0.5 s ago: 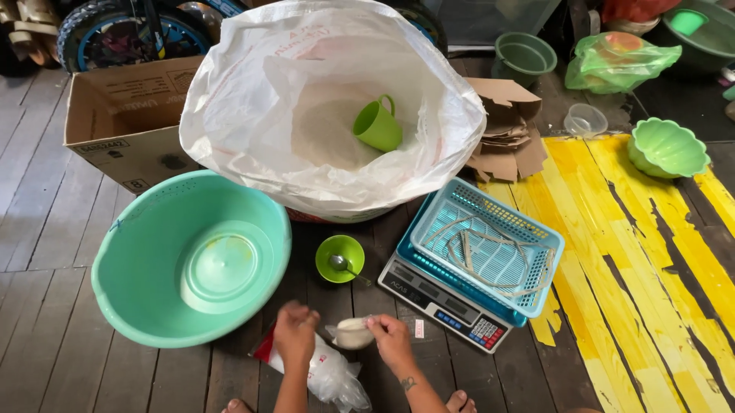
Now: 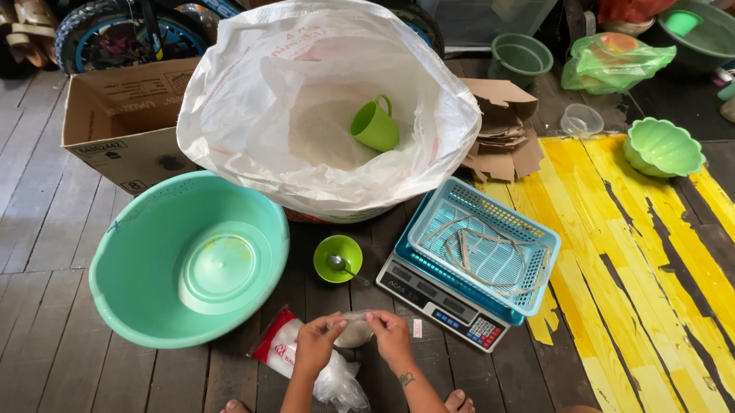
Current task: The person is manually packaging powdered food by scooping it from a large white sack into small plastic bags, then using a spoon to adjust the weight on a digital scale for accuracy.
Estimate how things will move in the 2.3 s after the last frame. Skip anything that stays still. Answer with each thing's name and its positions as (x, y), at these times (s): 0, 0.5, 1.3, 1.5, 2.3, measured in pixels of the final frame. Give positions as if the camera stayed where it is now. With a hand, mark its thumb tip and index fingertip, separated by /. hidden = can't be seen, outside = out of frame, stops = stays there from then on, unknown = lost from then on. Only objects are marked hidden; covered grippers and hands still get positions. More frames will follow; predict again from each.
left hand: (345, 324)/(345, 319) (342, 315)/(349, 321) (332, 329)/(339, 325) (330, 329)/(344, 325) (339, 327)/(341, 330)
right hand: (369, 315)/(363, 316) (375, 309)/(369, 311) (378, 332)/(370, 326) (379, 327)/(368, 326) (365, 330)/(366, 331)

